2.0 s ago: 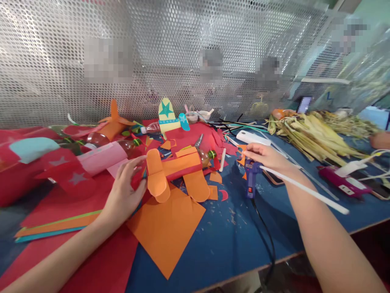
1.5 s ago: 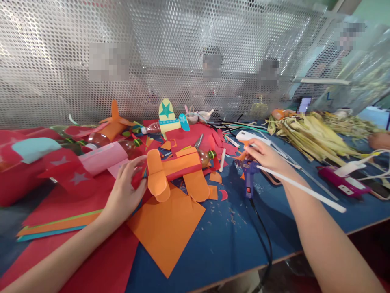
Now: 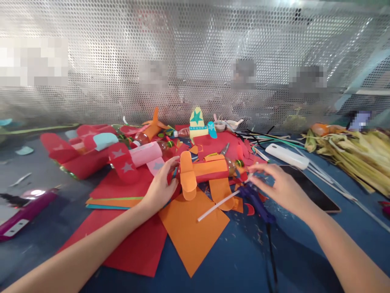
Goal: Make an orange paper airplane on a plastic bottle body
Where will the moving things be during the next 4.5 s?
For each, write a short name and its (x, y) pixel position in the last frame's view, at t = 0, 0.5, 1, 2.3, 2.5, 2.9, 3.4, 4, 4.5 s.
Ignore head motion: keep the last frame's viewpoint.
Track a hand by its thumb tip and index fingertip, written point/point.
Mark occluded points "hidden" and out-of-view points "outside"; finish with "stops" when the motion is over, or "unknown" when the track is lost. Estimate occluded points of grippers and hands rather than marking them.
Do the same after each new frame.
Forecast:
blue hot glue gun: (252, 196) (252, 194) (266, 195) hidden hidden (262, 195) stops
left hand: (176, 179)/(179, 158) (183, 189)/(184, 161) (186, 183)/(185, 160) (183, 186)/(184, 165) stops
right hand: (252, 178)/(249, 167) (258, 199)/(237, 187) (265, 194)/(263, 202) (221, 167)/(209, 161) (219, 165)/(209, 160) (235, 144)/(230, 138) (245, 141)/(245, 138) (214, 158)/(212, 159) (210, 162)/(208, 164)

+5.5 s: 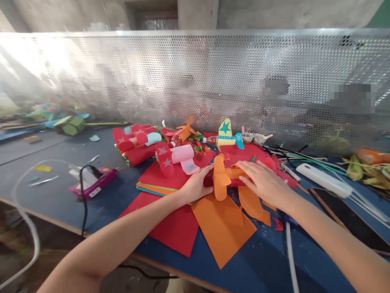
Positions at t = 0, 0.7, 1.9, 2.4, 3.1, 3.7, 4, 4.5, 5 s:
orange paper and plastic bottle airplane: (232, 175) (237, 167) stops
blue hot glue gun: (288, 217) (288, 217) (288, 217) (288, 217) (288, 217) (288, 217) (288, 217) (293, 214) (300, 211)
left hand: (214, 187)/(217, 168) (209, 165)/(209, 151) (212, 167)/(213, 154) (213, 168)/(215, 156) (214, 168)/(216, 157) (213, 167)/(215, 156) (212, 166)/(214, 156) (220, 178)/(229, 177) (226, 196)/(238, 200)
right hand: (241, 175)/(237, 165) (346, 193)/(362, 201) (349, 209)/(348, 207) (345, 197)/(346, 203) (338, 203)/(349, 205) (372, 220)/(367, 210) (370, 208)/(368, 208) (324, 229)/(305, 212) (321, 222)/(310, 210)

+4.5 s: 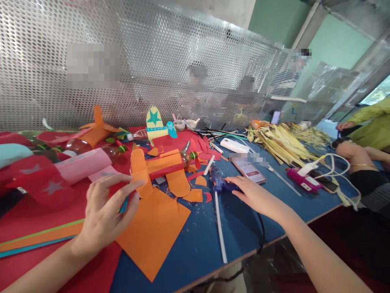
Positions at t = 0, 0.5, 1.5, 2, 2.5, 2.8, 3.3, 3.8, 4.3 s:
white pen: (216, 148) (216, 148) (202, 157) (179, 207) (179, 205) (179, 206) (186, 198) (205, 176) (203, 174)
left hand: (133, 190)/(142, 185) (146, 207)/(157, 206) (169, 240)/(176, 231) (167, 220)/(168, 208) unknown
right hand: (235, 191)/(224, 182) (232, 186)/(226, 179) (209, 155)/(206, 157) (178, 221)/(181, 210) (174, 217)/(177, 205) (173, 216)/(179, 207) (182, 196)/(189, 196) (201, 172)/(209, 176) (199, 168)/(202, 174)

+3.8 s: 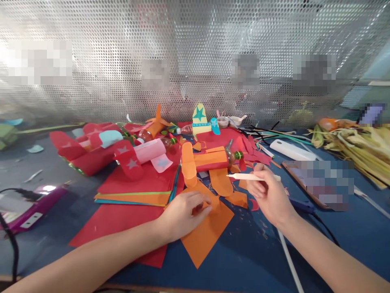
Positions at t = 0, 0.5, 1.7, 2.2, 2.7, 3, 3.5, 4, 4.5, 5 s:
orange paper and plastic bottle airplane: (207, 160) (207, 160) (210, 169) stops
white pen: (252, 177) (250, 174) (245, 182) (243, 184) (239, 185) (237, 185) (240, 185) (237, 186) (236, 186) (245, 183)
left hand: (208, 206)/(210, 208) (217, 203)/(217, 203) (223, 208)/(226, 209) (227, 212)/(222, 215) (234, 214)/(222, 217) stops
right hand: (253, 172)/(262, 179) (250, 167)/(253, 175) (240, 175)/(240, 182) (234, 182)/(239, 185) (230, 182)/(235, 186) (229, 182)/(235, 186) (231, 180)/(237, 186) (228, 183)/(233, 187) (227, 184)/(233, 188) (235, 180)/(242, 185)

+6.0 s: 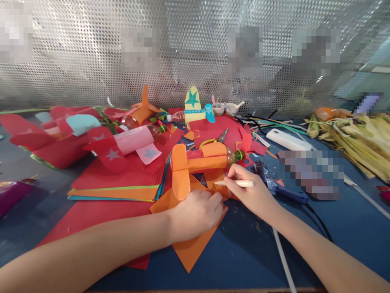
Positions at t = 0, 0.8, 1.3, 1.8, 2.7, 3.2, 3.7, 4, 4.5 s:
white pen: (235, 183) (232, 177) (233, 175) (233, 178) (239, 181) (229, 180) (254, 174) (243, 176) (244, 175)
right hand: (226, 180)/(233, 184) (222, 174)/(226, 177) (223, 173)/(227, 175) (223, 175)/(229, 178) (230, 178)/(239, 181) (220, 178)/(227, 181) (242, 167)/(248, 174) (233, 169)/(243, 177) (233, 168)/(242, 176)

